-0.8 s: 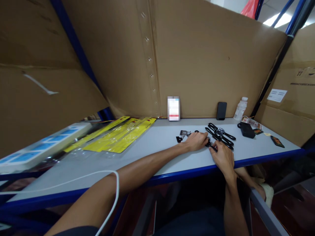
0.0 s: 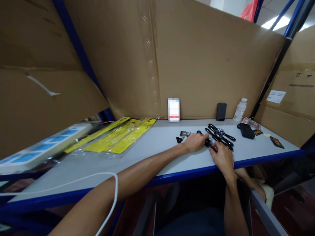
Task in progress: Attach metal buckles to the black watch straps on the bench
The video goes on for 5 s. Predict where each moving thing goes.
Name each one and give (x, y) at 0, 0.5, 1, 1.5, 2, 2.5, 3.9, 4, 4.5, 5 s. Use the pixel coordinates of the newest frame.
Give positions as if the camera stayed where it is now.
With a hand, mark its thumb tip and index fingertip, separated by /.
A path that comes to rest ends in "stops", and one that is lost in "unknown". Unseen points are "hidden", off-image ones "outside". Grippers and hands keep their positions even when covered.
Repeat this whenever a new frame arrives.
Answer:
black wristwatch: (209, 143) (208, 144) (209, 142) (210, 140) (237, 132) (231, 135) (230, 138) stops
black wristwatch: (217, 137) (217, 137) (217, 137) (217, 137) (217, 137) (217, 137) (214, 139) (210, 140) (207, 143) (209, 146)
left hand: (203, 140)/(206, 139) (206, 139)/(208, 135) (207, 144)/(208, 142) (203, 139)/(207, 140) (209, 143)/(209, 142) (208, 144)/(208, 143) (199, 136)/(204, 133) (203, 136)/(207, 133) (208, 142)/(205, 140) (208, 141)/(210, 139)
right hand: (211, 148)/(212, 148) (211, 148)/(212, 148) (213, 147)/(215, 148) (216, 146)/(216, 146) (240, 141)/(240, 141) (239, 138)/(236, 136) (220, 146)/(218, 143) (218, 147)/(214, 144) (212, 149)/(211, 149) (212, 149)/(213, 149)

